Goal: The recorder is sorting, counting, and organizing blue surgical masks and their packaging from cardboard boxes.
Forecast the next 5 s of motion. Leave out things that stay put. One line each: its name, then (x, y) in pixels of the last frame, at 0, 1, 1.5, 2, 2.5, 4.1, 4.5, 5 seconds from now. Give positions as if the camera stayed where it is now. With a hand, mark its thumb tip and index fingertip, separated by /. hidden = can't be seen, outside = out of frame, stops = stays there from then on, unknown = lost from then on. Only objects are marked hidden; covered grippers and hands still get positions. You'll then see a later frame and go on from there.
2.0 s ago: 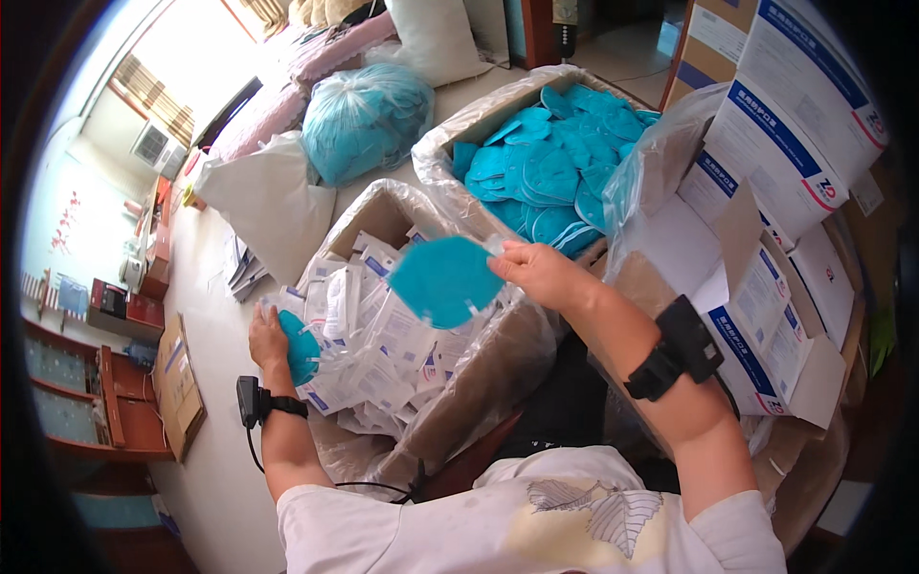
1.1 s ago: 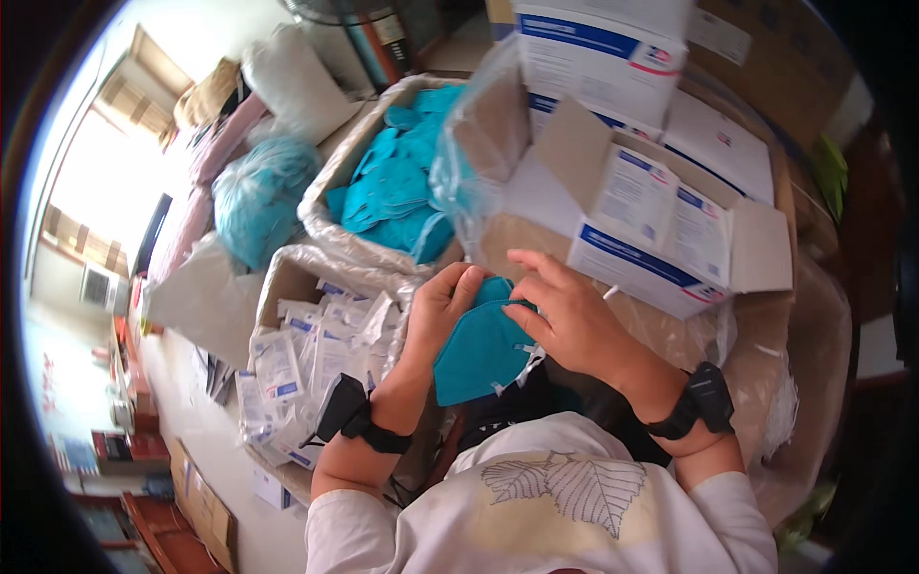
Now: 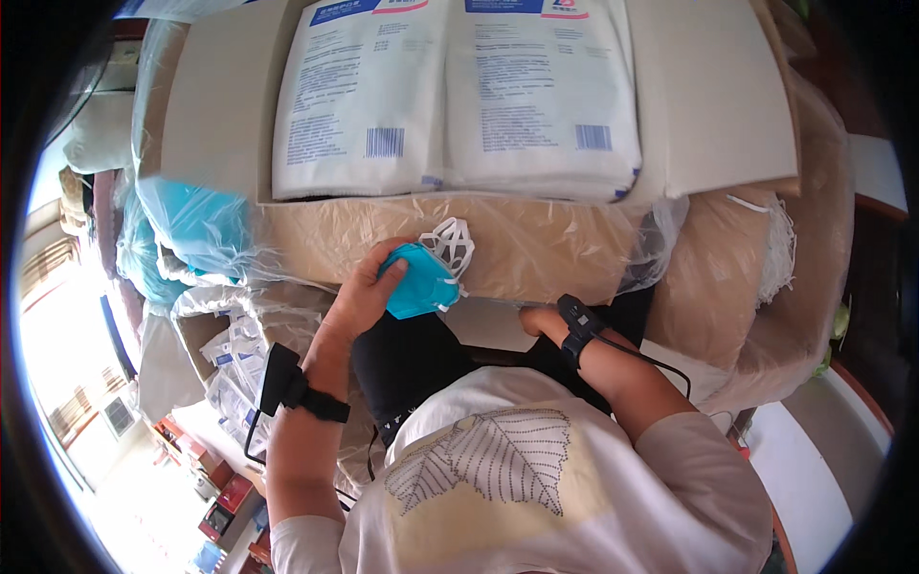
stack of blue masks: (418, 283) hidden hidden (396, 333) (380, 335) (405, 431) (440, 447) (418, 437)
blue folded mask: hidden hidden hidden hidden (488, 343) (411, 432) (443, 451) hidden
left hand: (405, 263)/(412, 245) (362, 304)/(364, 302) (365, 299)/(366, 298) (376, 308)/(375, 302) (352, 325)/(355, 304) (390, 424)/(405, 384) (405, 400)/(436, 381) (396, 409)/(408, 378)
right hand: (526, 330)/(530, 321) (470, 287)/(476, 288) (462, 291)/(468, 291) (467, 322)/(472, 320) (522, 345)/(520, 334) (429, 417)/(421, 397) (445, 433)/(441, 427) (423, 431)/(412, 394)

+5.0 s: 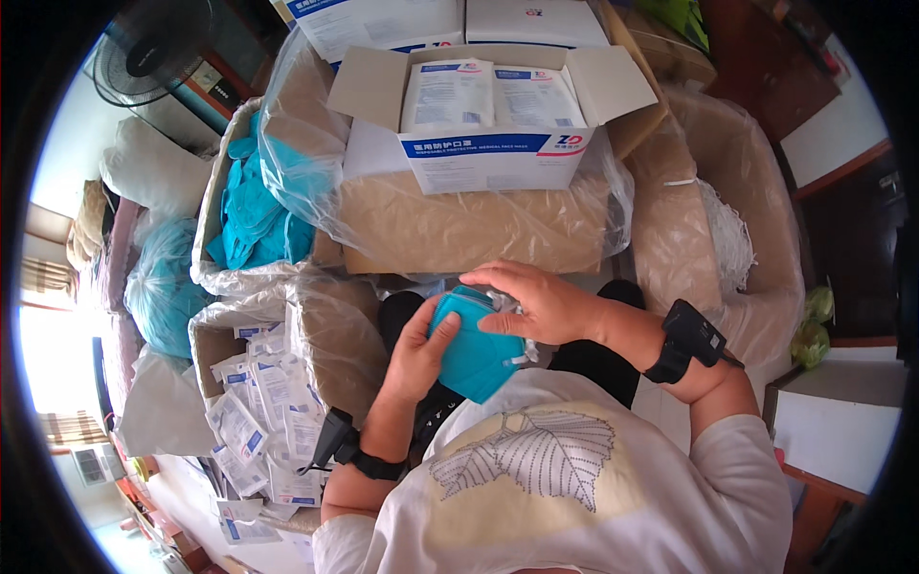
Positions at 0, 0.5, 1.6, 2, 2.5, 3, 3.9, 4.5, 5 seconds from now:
stack of blue masks: (477, 347) (413, 361) (417, 253) (421, 308) (455, 340) (451, 326) (404, 383) (428, 378) (425, 392)
left hand: (458, 317)/(464, 300) (379, 334)/(382, 319) (392, 234)/(397, 227) (405, 277)/(413, 259) (449, 306)/(448, 288) (442, 251)/(453, 252) (462, 353)/(476, 331) (489, 336)/(483, 334) (477, 357)/(465, 364)
right hand: (486, 319)/(476, 284) (507, 376)/(520, 379) (494, 378)/(502, 380) (511, 286)/(494, 254) (467, 327)/(481, 317) (455, 303)/(466, 289) (498, 257)/(504, 280) (500, 331)/(506, 352) (527, 351)/(545, 361)

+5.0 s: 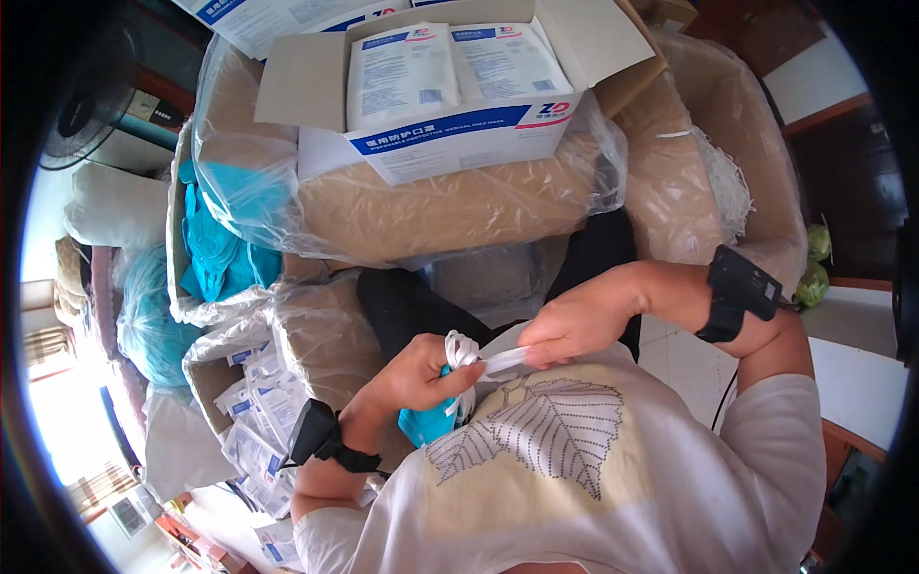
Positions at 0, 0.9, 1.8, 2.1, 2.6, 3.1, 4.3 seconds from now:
stack of blue masks: (429, 418) (426, 387) (326, 345) (326, 333) (248, 275) (364, 354) (437, 396)
left hand: (478, 370)/(466, 376) (419, 311)/(428, 325) (261, 256)/(276, 253) (257, 227)/(275, 226) (186, 213)/(192, 207) (398, 278)/(373, 283) (480, 329)/(491, 340)
right hand: (532, 363)/(552, 365) (457, 335)/(468, 352) (485, 274)/(485, 266) (420, 337)/(385, 283) (435, 326)/(432, 341) (476, 317)/(488, 331) (487, 319)/(507, 336)

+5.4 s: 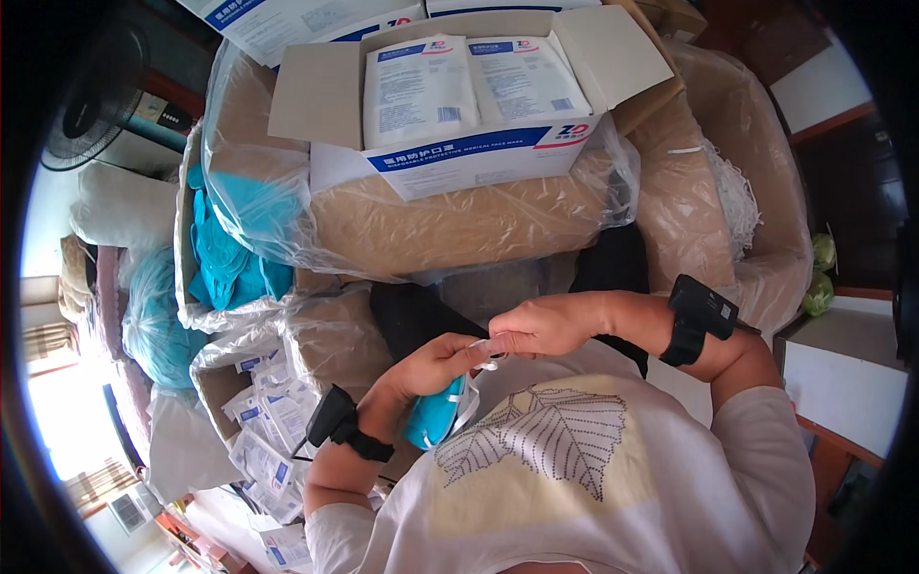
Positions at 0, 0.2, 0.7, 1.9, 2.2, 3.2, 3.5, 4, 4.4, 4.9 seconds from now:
stack of blue masks: (437, 410) (449, 424) (455, 429) (447, 387) (442, 403) (417, 401) (419, 363) (402, 314) (381, 286) (325, 283)
left hand: (485, 349)/(488, 370) (502, 371)/(501, 396) (511, 389)/(513, 409) (453, 310)/(449, 316) (460, 326)/(476, 335) (420, 339)/(430, 350) (395, 288)/(422, 291) (350, 252)/(348, 234) (295, 258)/(334, 240) (313, 221)/(306, 210)
right hand: (501, 350)/(511, 354) (538, 352)/(554, 360) (627, 342)/(652, 350) (467, 315)/(469, 336) (467, 339)/(478, 351) (606, 319)/(620, 332) (533, 288)/(530, 298) (463, 356)/(458, 354) (429, 340)/(429, 307) (413, 290)/(428, 270)

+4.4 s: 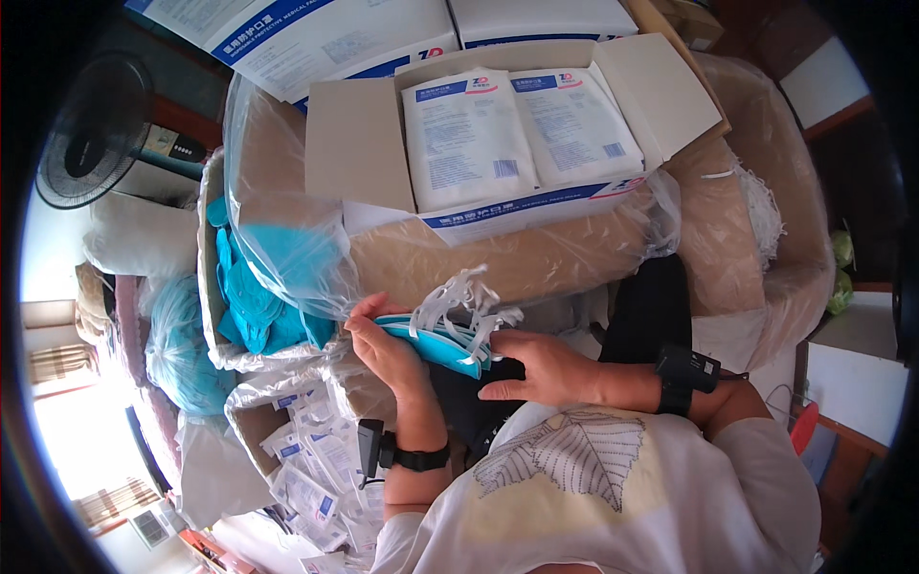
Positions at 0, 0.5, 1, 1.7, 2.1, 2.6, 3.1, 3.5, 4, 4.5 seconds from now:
stack of blue masks: (437, 344) (384, 352) (328, 325) (496, 380) (542, 263) (544, 374) (543, 366) (526, 363) (509, 375) (545, 408)
left hand: (345, 323)/(382, 296) (364, 287)/(354, 273) (306, 217)/(283, 196) (595, 192)/(497, 172) (560, 239)/(484, 143) (596, 306)/(571, 294) (527, 285)/(531, 302) (515, 279)/(509, 300) (460, 279)/(491, 295) (511, 343)/(520, 348)
right hand: (488, 395)/(483, 359) (475, 354)/(489, 333) (433, 395)/(433, 367) (530, 423)/(490, 388) (586, 310)/(551, 289) (582, 352)/(564, 335) (575, 332)/(580, 313) (585, 348)/(592, 334) (523, 347)/(519, 360) (583, 399)/(590, 357)

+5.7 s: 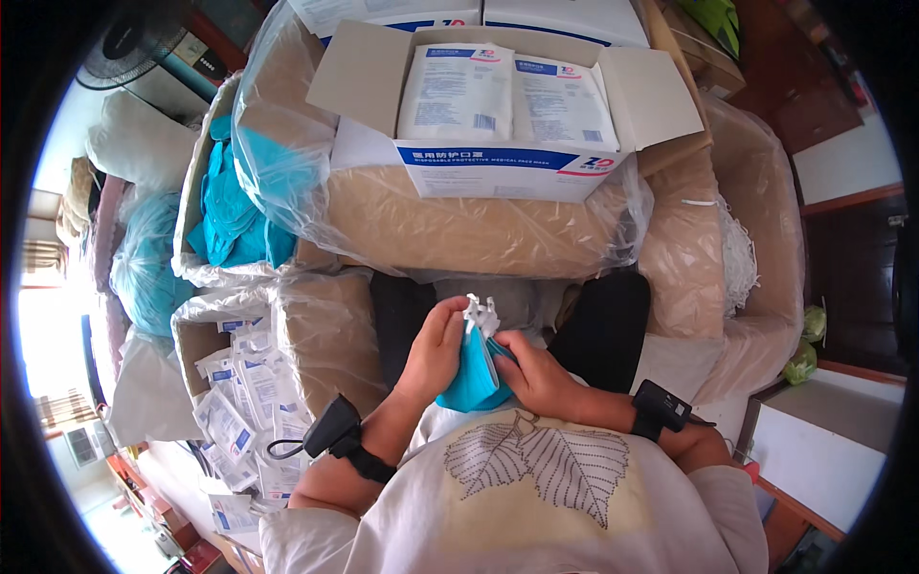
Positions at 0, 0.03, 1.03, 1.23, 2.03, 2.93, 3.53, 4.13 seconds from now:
stack of blue masks: (475, 373) (475, 373) (434, 364) (439, 356) (447, 371) (462, 364) (452, 359) (314, 262)
left hand: (453, 312)/(467, 306) (458, 315)/(468, 306) (440, 299)/(426, 305) (446, 289)/(427, 297) (456, 292)/(447, 303) (444, 267)/(473, 304) (431, 272)/(449, 291) (275, 184)/(298, 222)
right hand: (498, 362)/(497, 342) (498, 364)/(497, 343) (483, 346)/(479, 325) (484, 334)/(481, 314) (458, 347)/(469, 349) (515, 318)/(508, 296) (485, 334)/(479, 318) (682, 272)/(661, 294)

